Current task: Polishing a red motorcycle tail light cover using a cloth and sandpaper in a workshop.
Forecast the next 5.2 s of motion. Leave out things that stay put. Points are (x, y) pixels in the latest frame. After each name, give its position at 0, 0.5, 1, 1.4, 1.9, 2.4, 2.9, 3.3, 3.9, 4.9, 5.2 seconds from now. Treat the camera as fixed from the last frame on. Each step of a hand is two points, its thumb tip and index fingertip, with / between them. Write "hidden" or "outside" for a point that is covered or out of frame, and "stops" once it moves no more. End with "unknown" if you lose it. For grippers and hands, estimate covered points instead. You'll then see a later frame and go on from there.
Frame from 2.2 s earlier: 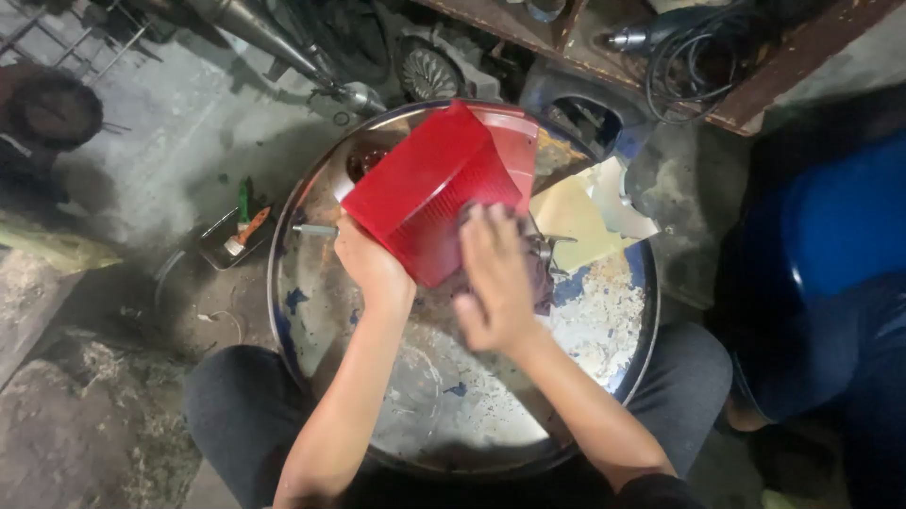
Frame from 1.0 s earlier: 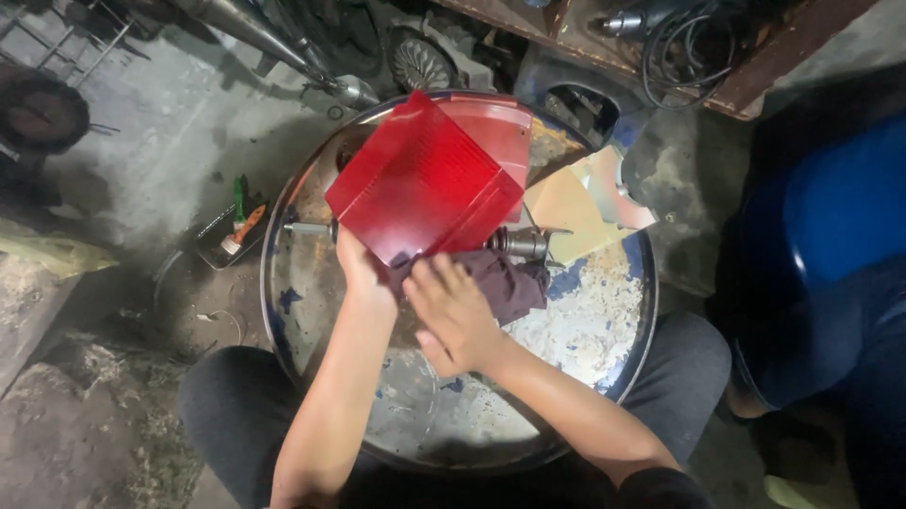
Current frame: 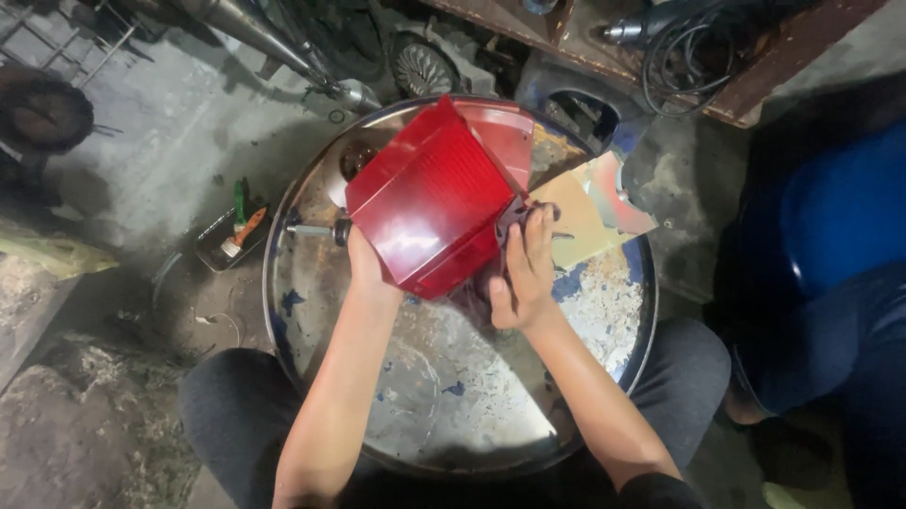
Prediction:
red tail light cover: (432, 198) (413, 216) (429, 234) (442, 236) (418, 226) (403, 219) (429, 226) (427, 207) (433, 234) (411, 221) (399, 221)
dark purple cloth: (493, 269) (491, 279) (498, 277) (500, 275) (493, 284) (495, 282) (494, 289) (495, 285) (515, 294) (486, 284) (487, 271)
left hand: (379, 192)/(385, 204) (362, 186)/(363, 201) (346, 184)/(355, 231) (364, 204)/(368, 226) (333, 206)/(338, 226) (339, 199)/(353, 228) (366, 192)/(373, 227) (371, 185)/(381, 215) (325, 251)/(339, 265) (303, 271)/(324, 274) (302, 269)/(325, 269)
right hand: (495, 280)/(511, 225) (512, 281)/(500, 201) (517, 290)/(515, 184) (552, 249)/(520, 186) (519, 258)/(499, 198) (501, 250)/(486, 200) (523, 257)/(507, 187) (525, 280)/(510, 197) (526, 262)/(518, 161) (493, 284)/(502, 193) (481, 299)/(486, 208)

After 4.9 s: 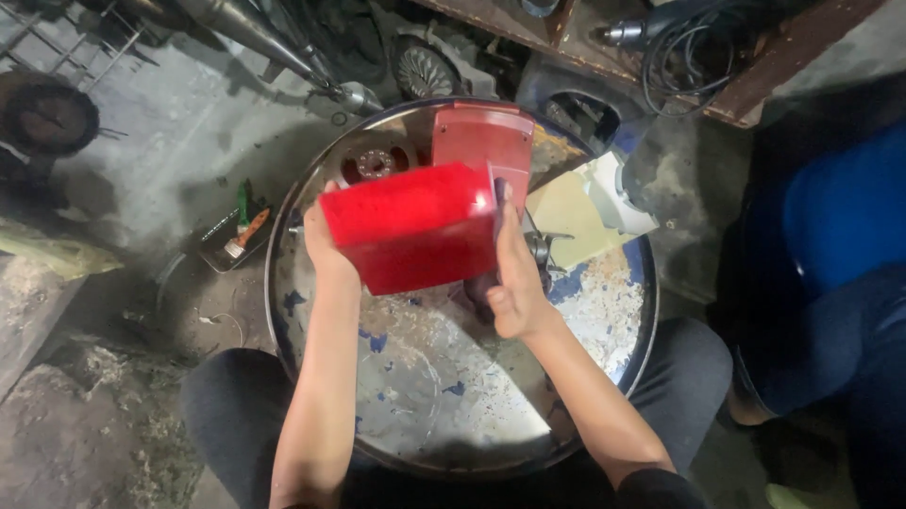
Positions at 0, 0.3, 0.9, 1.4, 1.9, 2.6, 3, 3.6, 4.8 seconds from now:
red tail light cover: (411, 226) (399, 226) (372, 200) (380, 222) (384, 209) (467, 194) (425, 213) (407, 202) (421, 219)
dark purple cloth: (484, 291) (485, 278) (479, 280) (476, 288) (484, 283) (499, 300) (502, 274) (473, 285) (488, 274)
left hand: (303, 276)/(324, 278) (302, 274)/(325, 273) (299, 276)/(326, 269) (297, 278)/(327, 265) (337, 205)/(376, 187) (409, 215)/(428, 201) (358, 208)/(387, 194) (348, 223)/(368, 191) (372, 184)/(403, 188)
right hand: (491, 291)/(501, 201) (479, 306)/(484, 215) (491, 302)/(480, 224) (485, 302)/(470, 218) (485, 290)/(484, 216) (539, 213)/(553, 180) (501, 241)/(515, 201) (476, 259)/(480, 218) (495, 282)/(488, 253)

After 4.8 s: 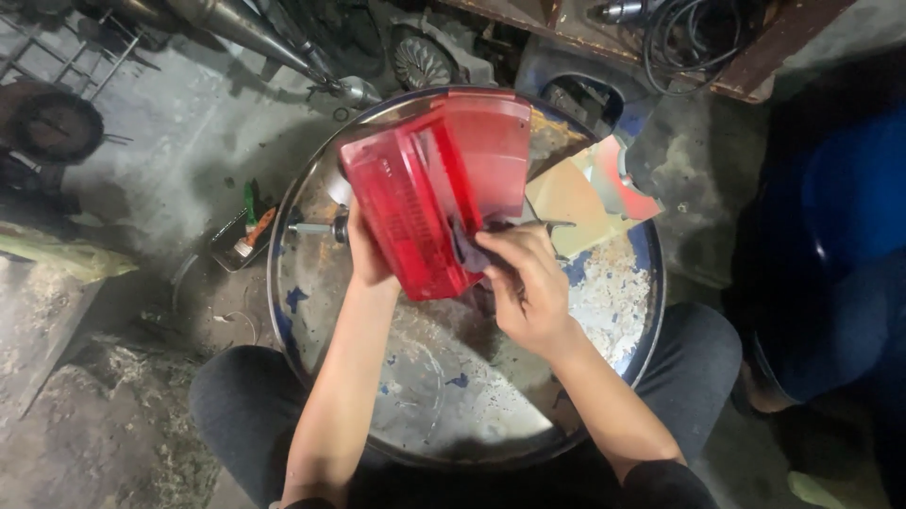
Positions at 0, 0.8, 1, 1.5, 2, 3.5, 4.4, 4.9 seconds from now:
red tail light cover: (415, 206) (449, 228) (439, 220) (440, 227) (396, 204) (436, 219) (424, 223) (372, 204)
dark purple cloth: (478, 257) (515, 296) (515, 282) (512, 289) (489, 291) (519, 271) (509, 279) (482, 280)
left hand: (363, 173)/(397, 175) (374, 179)/(397, 206) (359, 180)/(389, 218) (365, 185)/(378, 201) (323, 196)/(350, 193) (357, 182)/(379, 215) (355, 181)/(371, 200) (326, 190)/(356, 201)
right hand: (486, 265)/(478, 236) (527, 233)/(526, 220) (514, 229)/(513, 222) (520, 225)/(518, 215) (484, 241)/(477, 235) (528, 228)/(513, 216) (520, 222)/(503, 193) (492, 241)/(467, 216)

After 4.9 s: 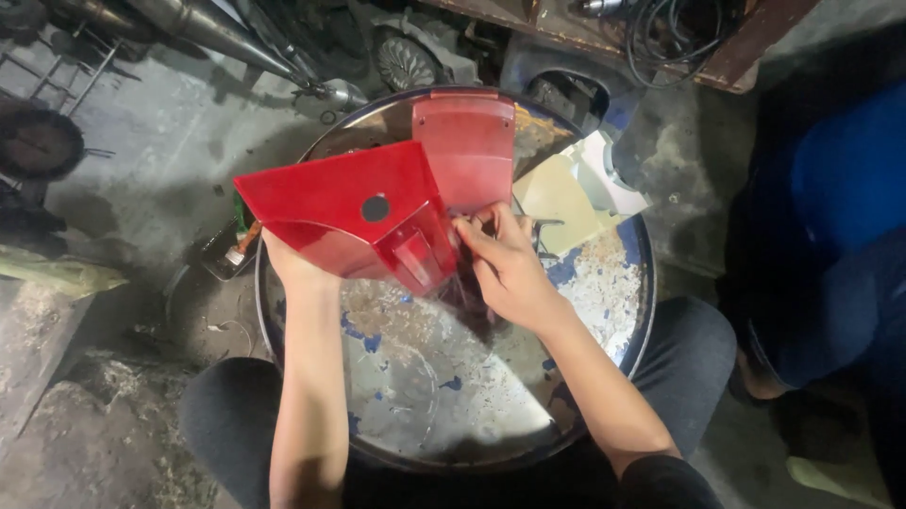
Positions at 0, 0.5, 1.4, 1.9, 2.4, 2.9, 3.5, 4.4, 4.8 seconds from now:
red tail light cover: (357, 212) (368, 209) (394, 229) (412, 225) (422, 229) (388, 205) (376, 207) (381, 219) (374, 218)
dark purple cloth: (469, 286) (473, 290) (493, 288) (498, 274) (499, 292) (484, 293) (477, 290) (482, 290) (477, 295)
left hand: (309, 200)/(340, 209) (321, 198)/(345, 215) (310, 201)/(330, 237) (323, 197)/(353, 239) (346, 189)/(371, 222) (297, 176)/(344, 202) (298, 188)/(333, 204) (282, 199)/(318, 222) (286, 198)/(312, 217)
right hand: (477, 246)/(452, 222) (483, 253)/(452, 233) (498, 261)/(471, 242) (507, 237)/(498, 205) (508, 214)/(488, 185) (488, 237)/(464, 216) (481, 248)/(449, 243) (487, 250)/(463, 243) (469, 257)/(456, 249)

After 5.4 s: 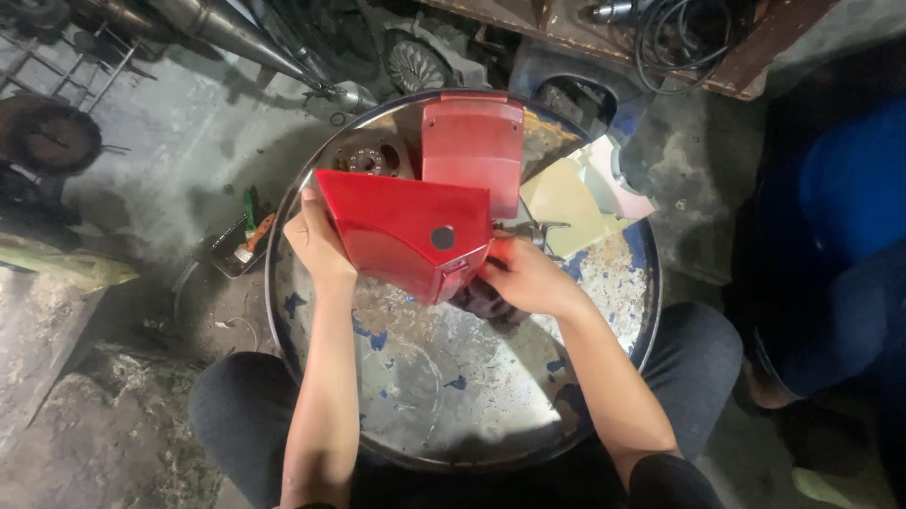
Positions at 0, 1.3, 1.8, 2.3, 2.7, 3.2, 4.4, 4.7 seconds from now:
red tail light cover: (409, 230) (438, 238) (446, 235) (412, 218) (394, 212) (394, 217) (436, 229) (450, 236)
dark purple cloth: (483, 296) (511, 280) (517, 284) (496, 294) (485, 295) (486, 295) (509, 282) (519, 286)
left hand: (309, 192)/(337, 230) (380, 179)/(391, 210) (364, 183)/(377, 216) (328, 176)/(359, 208) (314, 172)/(349, 208) (313, 179)/(345, 215) (353, 184)/(382, 227) (376, 191)/(382, 221)
right hand: (470, 270)/(466, 275) (512, 220)/(528, 215) (519, 208)/(525, 203) (482, 234)/(484, 226) (468, 253)/(466, 253) (469, 259)/(470, 267) (508, 216)/(513, 205) (527, 206)/(529, 205)

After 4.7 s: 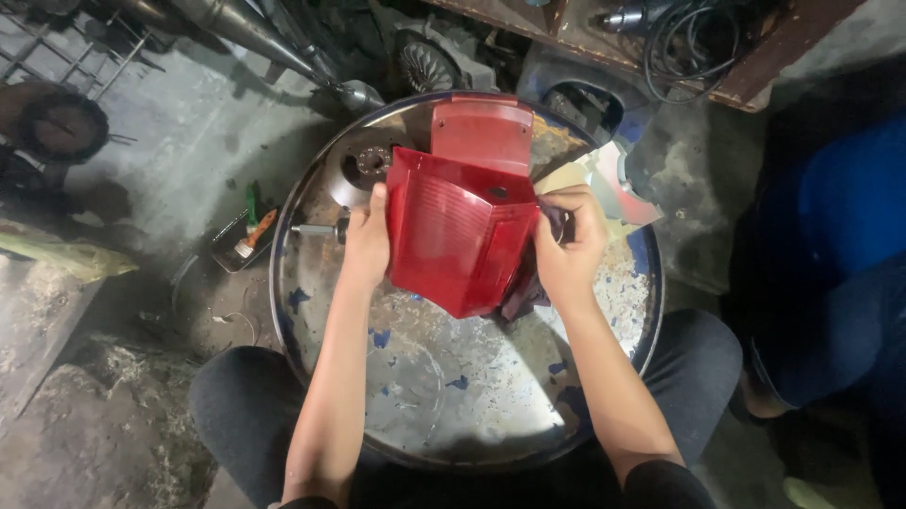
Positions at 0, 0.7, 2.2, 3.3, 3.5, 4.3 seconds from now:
red tail light cover: (459, 232) (437, 221) (407, 215) (455, 240) (459, 236) (395, 208)
dark purple cloth: (527, 283) (511, 290) (496, 295) (525, 298) (528, 298) (498, 303)
left hand: (387, 185)/(390, 215) (359, 177)/(387, 205) (315, 180)/(348, 214) (390, 181)/(397, 217) (382, 178)/(396, 219) (300, 170)/(342, 200)
right hand: (537, 204)/(539, 202) (504, 219)/(509, 218) (484, 258)/(480, 262) (533, 218)/(539, 225) (542, 212)/(542, 214) (477, 248)/(480, 240)

